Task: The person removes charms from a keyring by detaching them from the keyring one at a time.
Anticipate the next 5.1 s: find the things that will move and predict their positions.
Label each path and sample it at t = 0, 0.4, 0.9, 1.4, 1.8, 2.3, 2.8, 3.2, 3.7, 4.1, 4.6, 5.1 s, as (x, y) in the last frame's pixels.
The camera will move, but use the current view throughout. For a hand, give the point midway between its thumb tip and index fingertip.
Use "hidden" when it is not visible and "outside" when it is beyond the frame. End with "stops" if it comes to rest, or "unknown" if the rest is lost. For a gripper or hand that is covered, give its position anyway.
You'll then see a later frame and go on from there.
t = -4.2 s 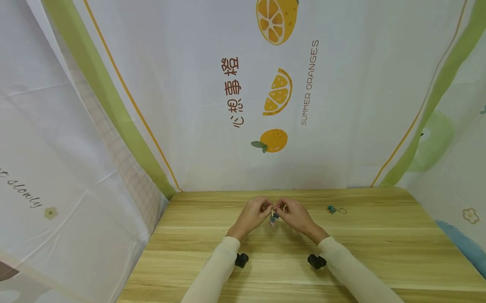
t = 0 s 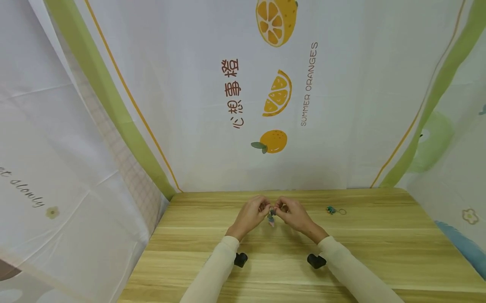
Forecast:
dark blue charm: (273, 213) (274, 211) (275, 215) (282, 217) (291, 218) (304, 216) (314, 217) (320, 217) (326, 218) (328, 218) (331, 218) (334, 218)
right hand: (271, 210) (270, 208) (274, 208) (281, 208) (291, 207) (304, 206) (315, 207) (322, 206) (331, 208) (336, 209) (342, 212) (347, 215)

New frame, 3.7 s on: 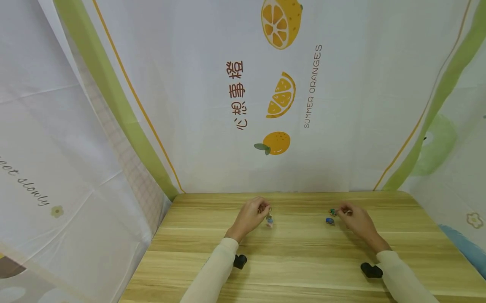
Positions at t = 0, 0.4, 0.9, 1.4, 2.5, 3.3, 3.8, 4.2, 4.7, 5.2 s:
right hand: (334, 211) (339, 211) (344, 214) (350, 217) (351, 218) (305, 209) (277, 216) stops

